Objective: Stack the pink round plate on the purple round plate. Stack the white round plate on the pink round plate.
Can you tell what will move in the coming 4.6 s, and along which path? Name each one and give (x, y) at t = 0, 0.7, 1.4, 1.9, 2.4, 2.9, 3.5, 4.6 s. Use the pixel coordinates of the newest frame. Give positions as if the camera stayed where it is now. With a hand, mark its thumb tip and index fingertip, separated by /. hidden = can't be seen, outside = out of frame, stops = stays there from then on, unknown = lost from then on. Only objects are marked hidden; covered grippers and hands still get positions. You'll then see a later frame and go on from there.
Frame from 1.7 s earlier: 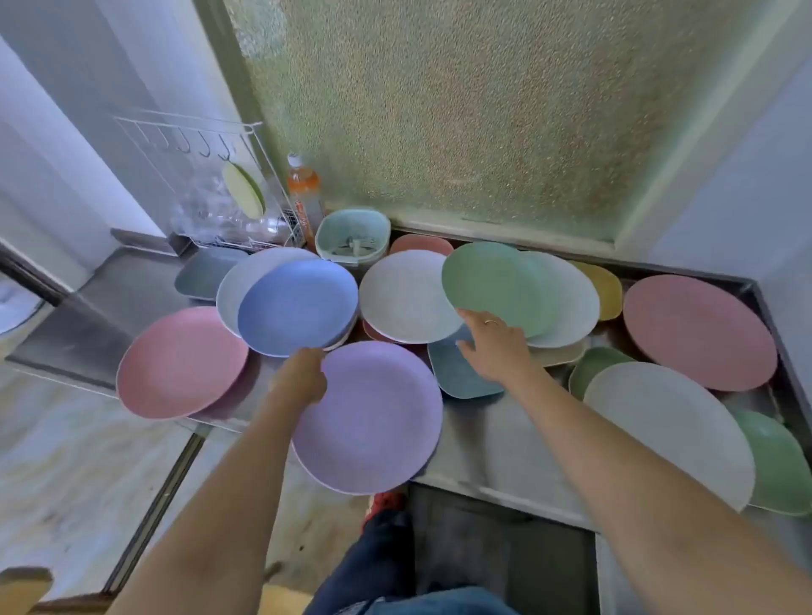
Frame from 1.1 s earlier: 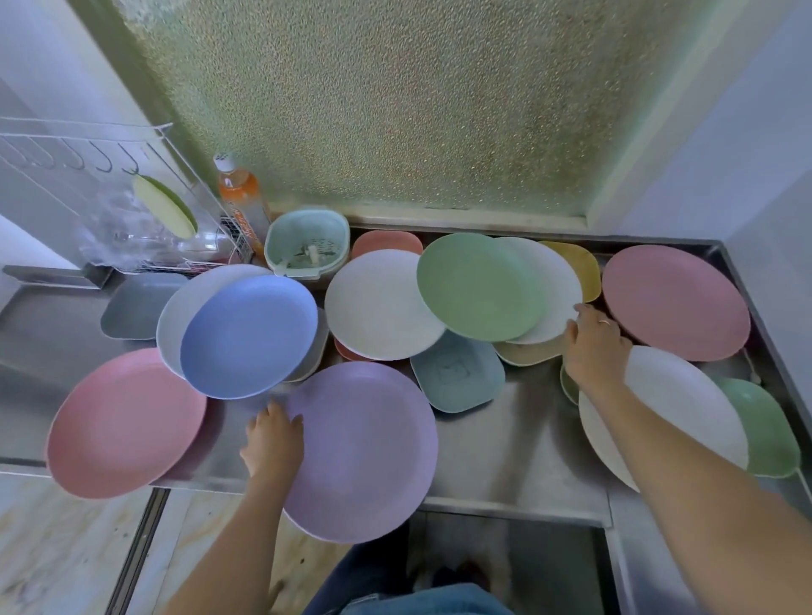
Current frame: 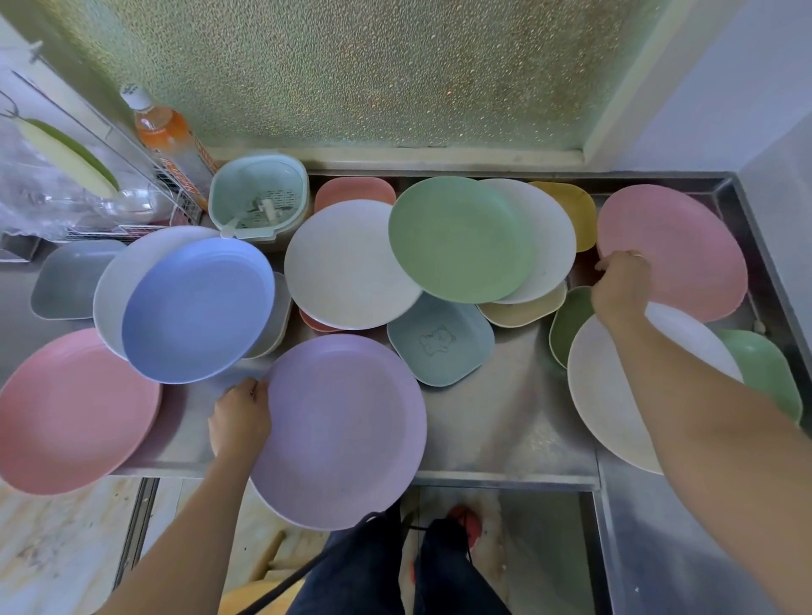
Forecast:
purple round plate: (339, 430) (345, 430) (345, 464) hidden hidden hidden hidden hidden
large pink round plate: (672, 251) (635, 214) (361, 335) (355, 450) (354, 438) (360, 437) (360, 437) (377, 449)
off-white round plate: (652, 387) (652, 387) (652, 387) (652, 387) (652, 387) (652, 387) (578, 359) (387, 428)
left hand: (254, 385)/(260, 404) (261, 384)/(265, 403) (263, 430)/(262, 452) (248, 432)/(275, 458) (268, 437)/(270, 443) (278, 427)/(285, 437) (274, 428)/(281, 441) (294, 443)/(309, 443)
right hand: (617, 278)/(609, 264) (609, 249)/(608, 236) (406, 439)/(374, 438) (419, 540)/(395, 538) (381, 527)/(380, 503) (533, 415)/(547, 372) (550, 443)/(534, 401) (445, 542)/(397, 520)

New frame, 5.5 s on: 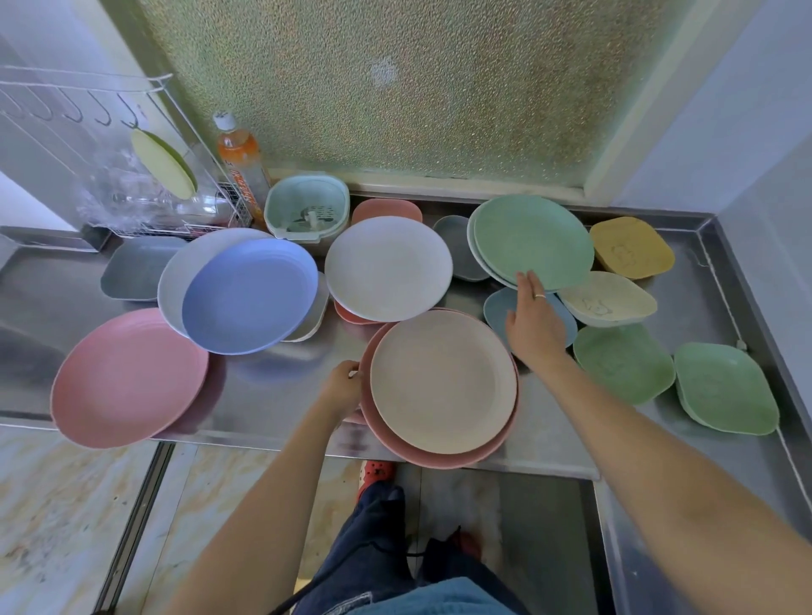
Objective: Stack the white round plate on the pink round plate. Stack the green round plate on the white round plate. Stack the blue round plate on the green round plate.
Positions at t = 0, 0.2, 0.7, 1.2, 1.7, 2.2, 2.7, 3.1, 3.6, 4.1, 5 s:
large pink round plate: (439, 389) (446, 386) (450, 381) stops
green round plate: (533, 241) (536, 241) (536, 243) (506, 281) (468, 370) (451, 385) (452, 386) (452, 383) (459, 387) stops
left hand: (371, 375)/(372, 371) (377, 366)/(380, 364) (380, 361)/(386, 361) (395, 369)/(379, 348) (379, 383)/(387, 339) (381, 374)/(383, 366) (375, 396)/(389, 365) (381, 392)/(390, 363) (390, 396)/(387, 363) (244, 360)/(242, 357) (224, 352)/(226, 345)
right hand: (514, 310)/(523, 274) (523, 308)/(531, 269) (539, 287)/(533, 288) (508, 351)/(510, 347) (504, 443)/(498, 441) (510, 469)/(491, 455) (509, 408)/(519, 384) (516, 404)/(519, 382) (524, 409)/(531, 383) (404, 358)/(394, 328) (315, 321)/(321, 299)

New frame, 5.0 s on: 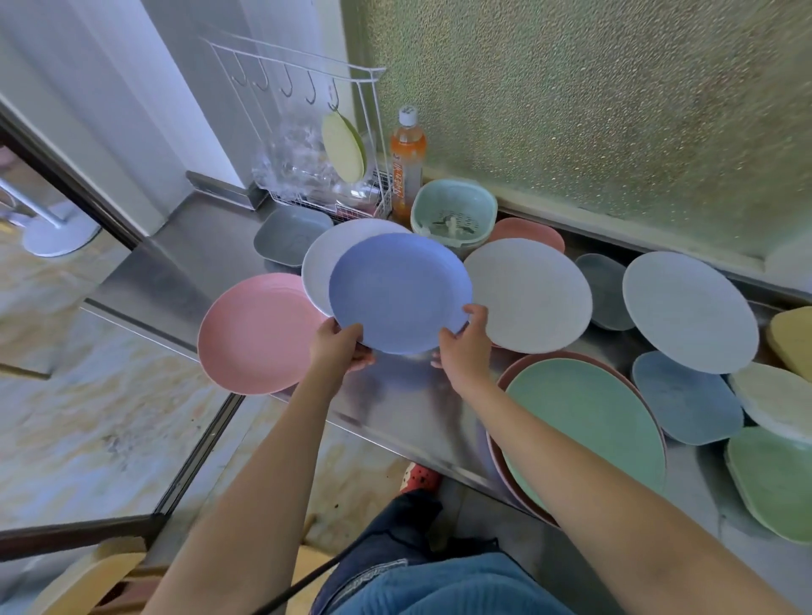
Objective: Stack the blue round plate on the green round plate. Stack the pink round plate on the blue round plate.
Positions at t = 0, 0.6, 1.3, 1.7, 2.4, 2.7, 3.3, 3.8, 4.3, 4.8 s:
blue round plate: (400, 293) (575, 416) (577, 442) (578, 442) (580, 434) (580, 434) (580, 434) (580, 434) (580, 434) hidden
pink round plate: (263, 334) (263, 334) (263, 334) (263, 334) (263, 334) (263, 334) (243, 344) (320, 347) (573, 413) (578, 440)
left hand: (356, 337)/(359, 330) (493, 395)/(491, 391) (493, 420)/(483, 401) (509, 422)/(492, 387) (292, 364)/(277, 337) (246, 355)/(204, 321) (182, 352)/(176, 367) (243, 342)/(257, 372) (497, 378)/(497, 374) (506, 409)/(497, 389)
right hand: (447, 332)/(456, 311) (664, 442)/(660, 408) (668, 463)/(659, 439) (665, 459)/(649, 451) (377, 379)/(354, 347) (318, 356)/(307, 337) (296, 356)/(305, 360) (394, 358)/(392, 329) (649, 441)/(657, 401) (663, 469)/(674, 432)

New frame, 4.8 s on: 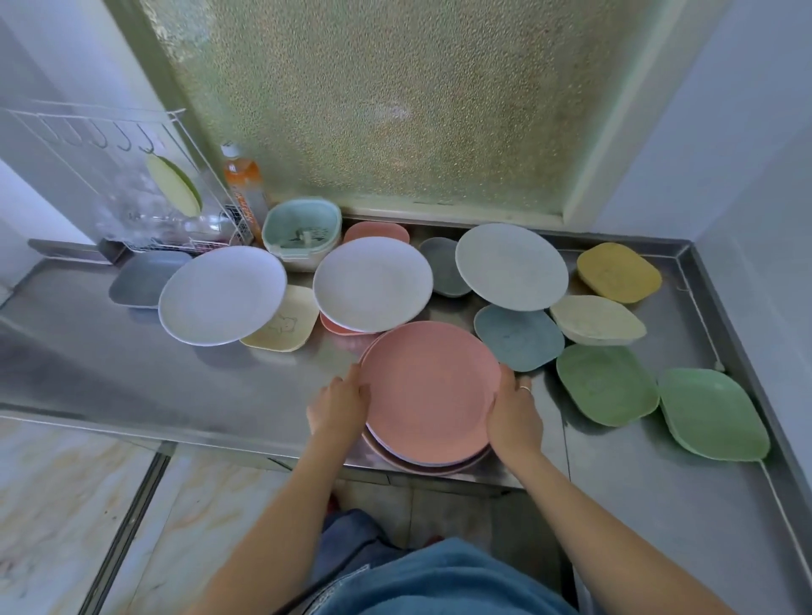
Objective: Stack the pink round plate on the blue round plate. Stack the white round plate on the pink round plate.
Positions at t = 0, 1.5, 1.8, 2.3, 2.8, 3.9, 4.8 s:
white round plate: (511, 266) (504, 269) (460, 295) (433, 390) (433, 395) (428, 394) hidden
white round plate: (373, 284) (373, 284) (373, 284) (373, 284) (373, 284) (388, 278) (437, 393)
left hand: (361, 381)/(357, 368) (386, 333)/(374, 351) (395, 273)/(397, 283) (379, 358)/(385, 341) (370, 370)/(370, 328) (328, 273)/(331, 280) (377, 343)/(373, 350)
right hand: (501, 395)/(505, 363) (501, 297)/(493, 266) (470, 332)/(455, 315) (491, 369)/(509, 350) (484, 387)/(505, 364) (443, 285)/(460, 250) (505, 361)/(507, 347)

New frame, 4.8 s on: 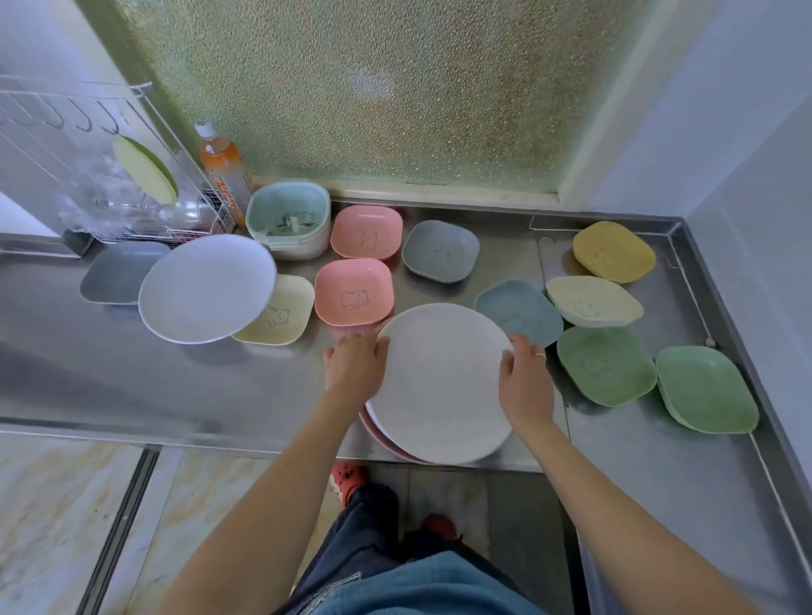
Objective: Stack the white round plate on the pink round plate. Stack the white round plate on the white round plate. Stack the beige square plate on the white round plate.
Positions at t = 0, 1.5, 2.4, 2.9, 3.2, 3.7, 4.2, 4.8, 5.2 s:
white round plate: (207, 288) (205, 287) (212, 297) (339, 307) (407, 345) (428, 370) stops
beige square plate: (275, 311) (275, 311) (275, 311) (275, 311) (275, 311) (275, 311) (275, 311) (262, 313) (373, 296)
left hand: (378, 335)/(374, 342) (197, 344)/(188, 342) (140, 313)/(137, 316) (254, 302)/(269, 319) (334, 327)/(329, 349) (356, 354)/(343, 379) (285, 330)/(277, 346) (257, 342)/(243, 340) (332, 305)/(335, 299)
right hand: (510, 348)/(510, 334) (335, 318)/(329, 308) (271, 288)/(273, 261) (405, 290)/(414, 257) (476, 323)/(475, 295) (488, 349)/(489, 323) (483, 344)/(494, 333) (481, 340)/(487, 329) (483, 340)/(494, 331)

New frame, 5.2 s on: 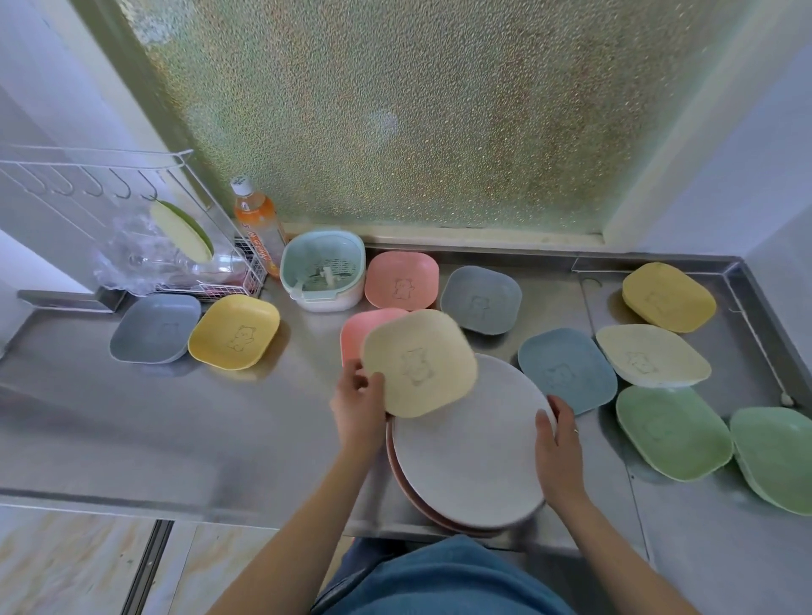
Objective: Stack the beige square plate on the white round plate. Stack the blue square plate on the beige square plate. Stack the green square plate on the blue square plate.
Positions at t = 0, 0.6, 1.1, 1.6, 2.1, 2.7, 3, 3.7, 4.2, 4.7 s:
white round plate: (473, 441) (473, 441) (473, 441) (473, 441) (472, 440) (528, 393) stops
beige square plate: (419, 363) (481, 424) (478, 424) hidden hidden hidden hidden hidden hidden hidden
blue square plate: (567, 370) (567, 370) (569, 350) (485, 422) (547, 376) (547, 376) (547, 376) (547, 376) hidden hidden
green square plate: (674, 432) (674, 432) (674, 432) (674, 432) (674, 432) (674, 432) (659, 429) (583, 367) (533, 377) (523, 383)
left hand: (377, 376)/(379, 368) (432, 401)/(424, 374) (421, 409)/(390, 403) (416, 400)/(391, 409) (414, 392)/(411, 406) (481, 352)/(467, 358) (506, 374)/(484, 361) (489, 362)/(479, 377) (500, 358)/(496, 345) (499, 346)/(496, 339)
right hand: (540, 410)/(547, 393) (572, 397)/(567, 397) (579, 385)/(584, 405) (525, 444)/(541, 456) (556, 432)/(561, 420) (632, 419)/(638, 408) (632, 452)/(636, 441) (604, 406)/(600, 408) (560, 413)/(556, 403) (613, 394)/(616, 359)

